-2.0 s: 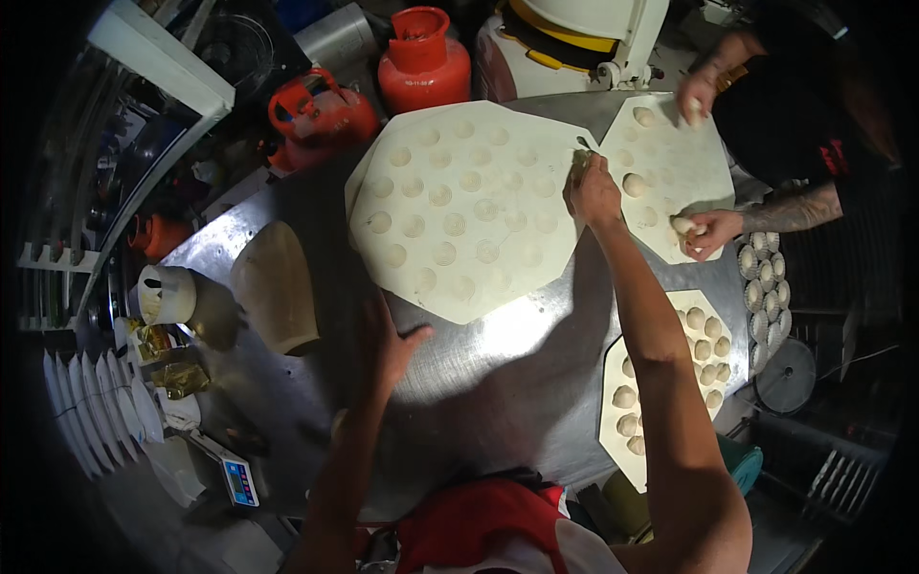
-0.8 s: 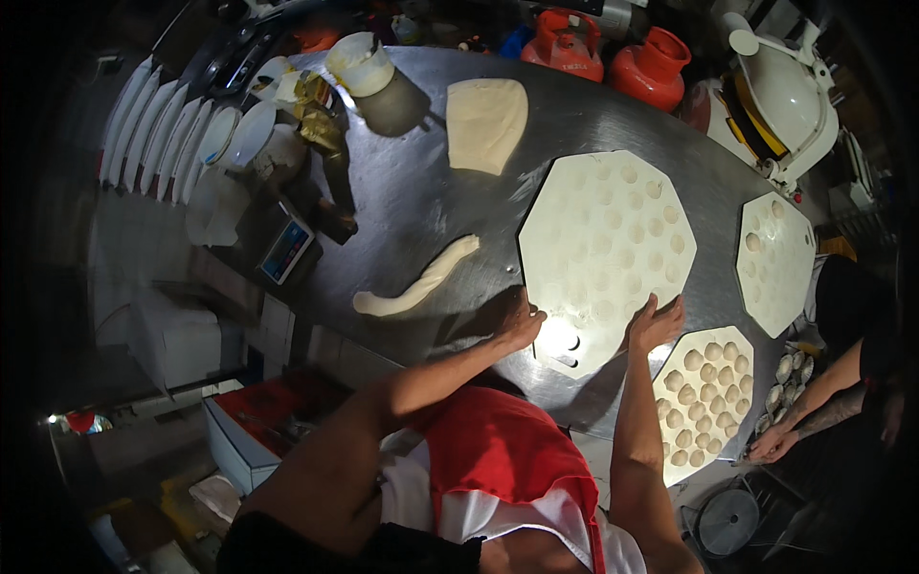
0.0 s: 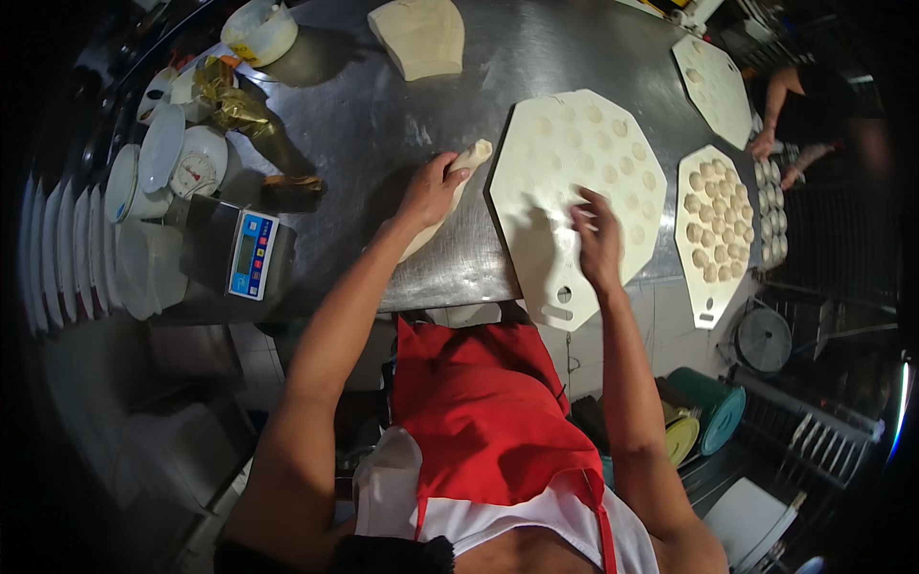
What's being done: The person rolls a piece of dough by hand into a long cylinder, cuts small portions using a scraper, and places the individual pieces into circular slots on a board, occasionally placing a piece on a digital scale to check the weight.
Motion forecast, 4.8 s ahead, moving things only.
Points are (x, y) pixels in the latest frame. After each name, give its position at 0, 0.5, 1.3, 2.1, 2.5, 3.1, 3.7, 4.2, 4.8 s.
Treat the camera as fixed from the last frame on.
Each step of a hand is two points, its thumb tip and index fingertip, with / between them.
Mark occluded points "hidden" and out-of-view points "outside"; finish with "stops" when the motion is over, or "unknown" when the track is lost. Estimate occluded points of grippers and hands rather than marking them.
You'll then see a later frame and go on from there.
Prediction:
long dough rope: (445, 198) (428, 238) (444, 218) (479, 180) (462, 192) (510, 194) (470, 184) (512, 185) (498, 183)
small dough ball: hidden (485, 204) (528, 121) (545, 121) stops
small dough ball: hidden hidden hidden (520, 160) (564, 99) (577, 107) stops
small dough ball: hidden hidden hidden hidden hidden (562, 149) (593, 102) (602, 111) (602, 111)
small dough ball: hidden hidden hidden hidden hidden hidden hidden (563, 177) (622, 125)
left hand: (467, 170)/(456, 161) (473, 227)/(462, 224) (467, 207)/(466, 173) (503, 180)/(499, 175) (483, 179)/(484, 148) (531, 190)/(521, 191) (490, 180)/(497, 151) (534, 190)/(528, 185) (523, 178)/(528, 158)
right hand: (572, 210)/(579, 190) (464, 204)/(487, 214) (530, 133)/(538, 117) (487, 173)/(495, 168) (559, 112)/(568, 105) (537, 149)/(552, 155) (576, 118)/(587, 107) (532, 170)/(549, 170) (611, 133)/(619, 127)

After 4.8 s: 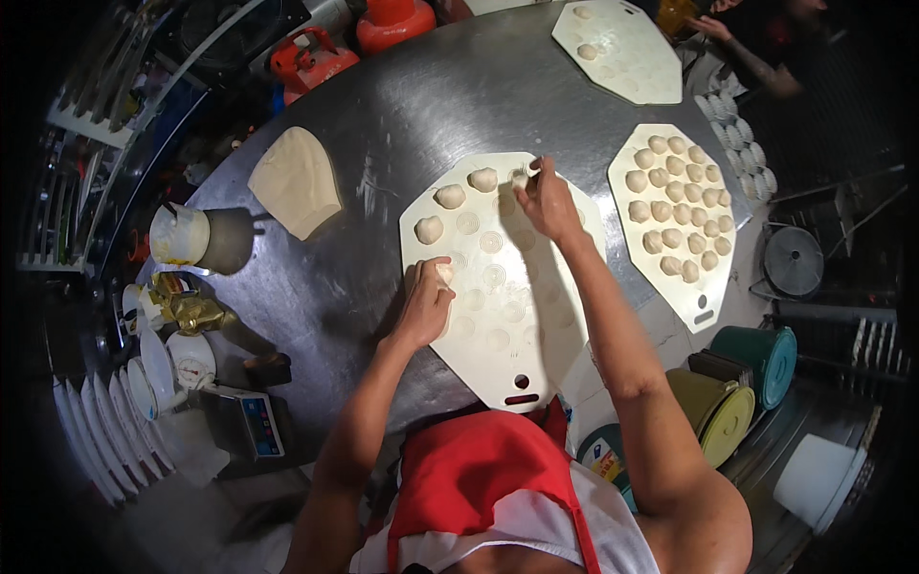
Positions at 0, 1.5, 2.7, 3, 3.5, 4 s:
long dough rope: (442, 280) (461, 303) (430, 320) (426, 315) (416, 368) (416, 353)
left hand: (445, 288)/(444, 262) (464, 299)/(460, 262) (435, 303)/(429, 299) (427, 293)/(427, 298) (415, 339)/(434, 341) (421, 333)/(425, 347)
right hand: (519, 188)/(526, 174) (539, 205)/(556, 197) (573, 233)/(583, 223) (517, 251)/(517, 238) (431, 369)/(435, 358) (436, 365)/(441, 352)

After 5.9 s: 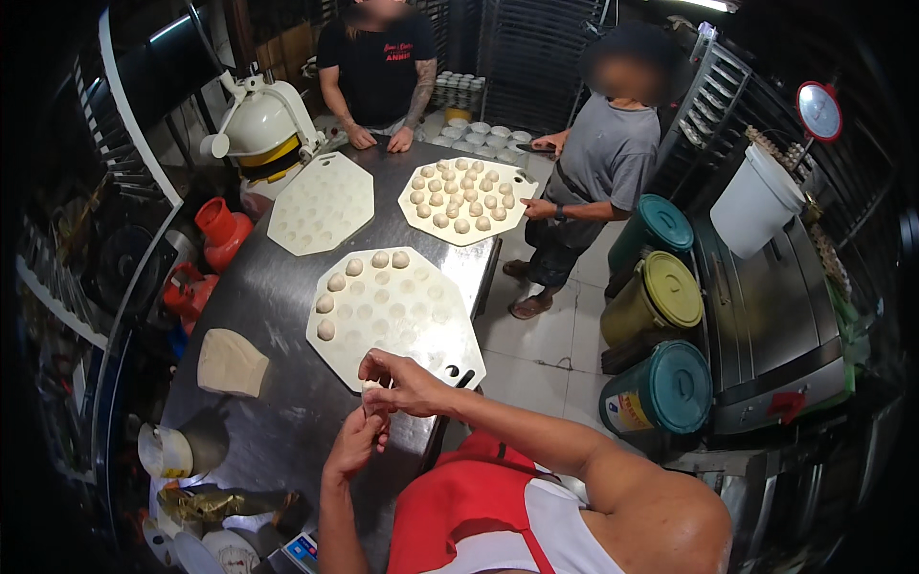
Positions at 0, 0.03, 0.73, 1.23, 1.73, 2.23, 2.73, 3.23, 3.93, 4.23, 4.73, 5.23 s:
long dough rope: (370, 395) (370, 394) (388, 395) (374, 397) (365, 378) (356, 396) (300, 426) hidden hidden hidden hidden hidden
dough scraper with wooden handle: (289, 508) (289, 508) (289, 508) (289, 508) (289, 508) (289, 508) (289, 508) (289, 508) (289, 508) (280, 516) (266, 374) (245, 366)
small dough ball: hidden hidden hidden (368, 370) (375, 285) (383, 280) stops
left hand: (381, 413)/(389, 415) (383, 414)/(392, 416) (396, 399)/(397, 402) (382, 363)/(377, 366) (367, 377)/(369, 375) (357, 397)/(359, 393) (305, 431)/(292, 419) (218, 381)/(218, 384) (355, 464)/(352, 468) (352, 487)/(353, 485) (263, 418)/(265, 422) (224, 384)/(212, 387)
right hand: (367, 394)/(366, 385) (368, 390)/(368, 382) (377, 376)/(381, 366) (362, 361)/(358, 352) (379, 289)/(375, 282) (375, 268)/(371, 262) (306, 338)/(306, 334) (270, 337)/(271, 333) (296, 475)/(276, 463) (303, 518)/(290, 510) (283, 382)/(286, 372) (203, 375)/(198, 365)

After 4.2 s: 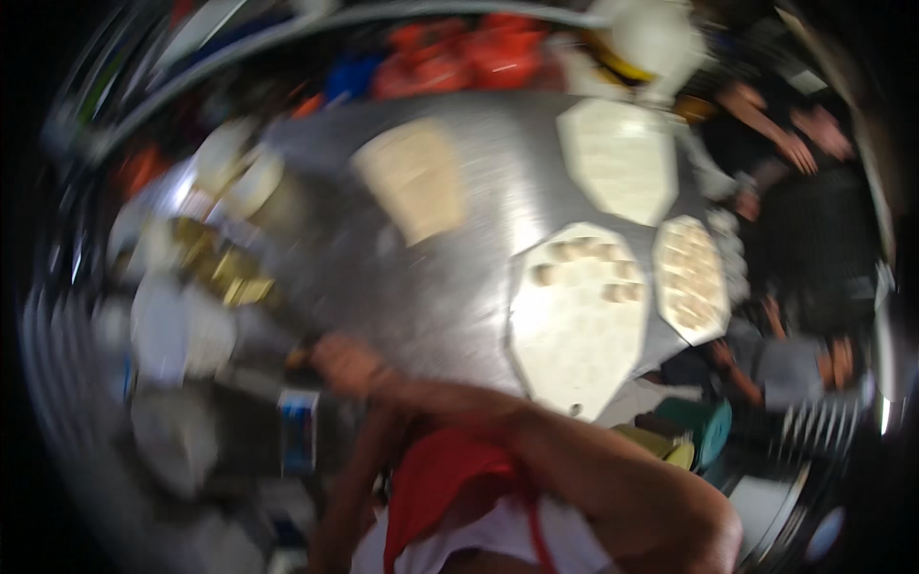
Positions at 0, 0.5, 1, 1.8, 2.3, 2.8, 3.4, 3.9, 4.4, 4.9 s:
dough scraper with wooden handle: (304, 359) (449, 238) (438, 208) (420, 158) (423, 170) stops
long dough strip: hidden hidden hidden (373, 232) (389, 288) (428, 365) (402, 344) (418, 351) (424, 398) (465, 414)
left hand: (414, 410)/(410, 401) (393, 265)/(389, 268) (372, 173)/(354, 160) (353, 253)/(347, 216) (368, 325)/(364, 295) (391, 397)/(381, 377) (380, 331)/(351, 306) (382, 337)/(353, 314) (414, 413)/(390, 384) (464, 417)/(467, 415)
right hand: (326, 378)/(318, 357) (454, 262)/(462, 252) (367, 151)/(370, 135) (409, 179)/(411, 134) (363, 303)/(373, 291) (408, 389)/(412, 370) (417, 302)/(441, 259) (428, 322)/(437, 278) (487, 372)/(483, 356) (482, 415)/(481, 404)

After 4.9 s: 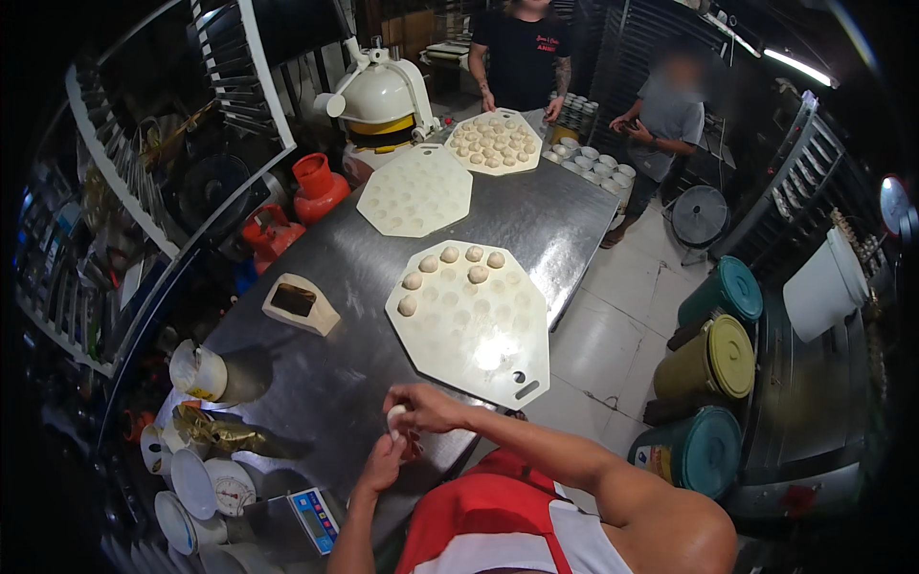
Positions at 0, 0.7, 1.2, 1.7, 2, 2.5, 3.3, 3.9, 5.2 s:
long dough strip: (395, 430) (402, 427) (373, 477) (378, 474) (388, 471) (374, 451) (391, 472) (390, 471) (397, 422)
left hand: (404, 436)/(413, 437) (414, 429)/(412, 432) (422, 447)/(423, 444) (425, 454)/(424, 450) (439, 461)/(434, 456) (369, 432)/(376, 436) (439, 465)/(454, 461) (443, 462)/(453, 458) (413, 433)/(402, 431)
right hand: (394, 419)/(392, 413) (396, 415)/(417, 404) (412, 441)/(413, 430) (416, 449)/(422, 432) (431, 454)/(429, 436) (432, 442)/(433, 406) (432, 457)/(440, 442) (435, 451)/(445, 439) (387, 416)/(390, 404)

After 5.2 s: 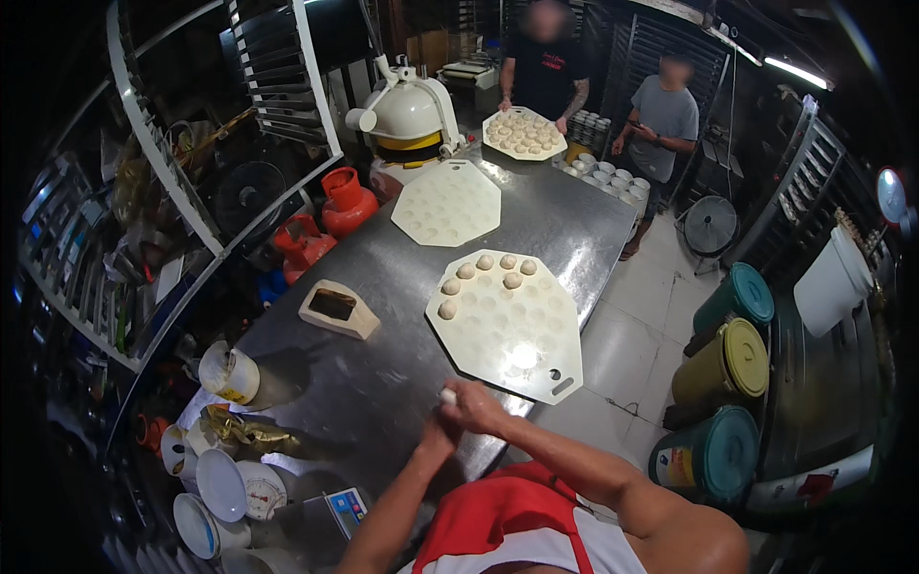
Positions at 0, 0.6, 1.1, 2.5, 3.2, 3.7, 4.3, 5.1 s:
long dough strip: (445, 416) (427, 448) (430, 450) (448, 397) (482, 357) (463, 401) (468, 393) (466, 385)
small dough ball: (449, 396) (507, 315) (492, 272) stops
small dough ball: hidden hidden hidden (479, 303) (482, 281) stops
small dough ball: hidden hidden hidden hidden (493, 317) (491, 292) (500, 286) (500, 286)
small dough ball: hidden hidden hidden hidden hidden hidden (482, 352) (510, 296)
left hand: (457, 429)/(446, 428) (434, 422)/(442, 424) (440, 423)/(445, 420) (460, 371)/(450, 357) (491, 357)/(486, 356) (464, 390)/(455, 372) (483, 364)/(480, 361) (474, 374)/(461, 354)
right hand: (442, 407)/(443, 396) (508, 328)/(514, 313) (491, 289)/(487, 287) (473, 302)/(472, 298) (480, 331)/(486, 333) (489, 315)/(491, 302) (471, 353)/(477, 345) (479, 350)/(487, 343)

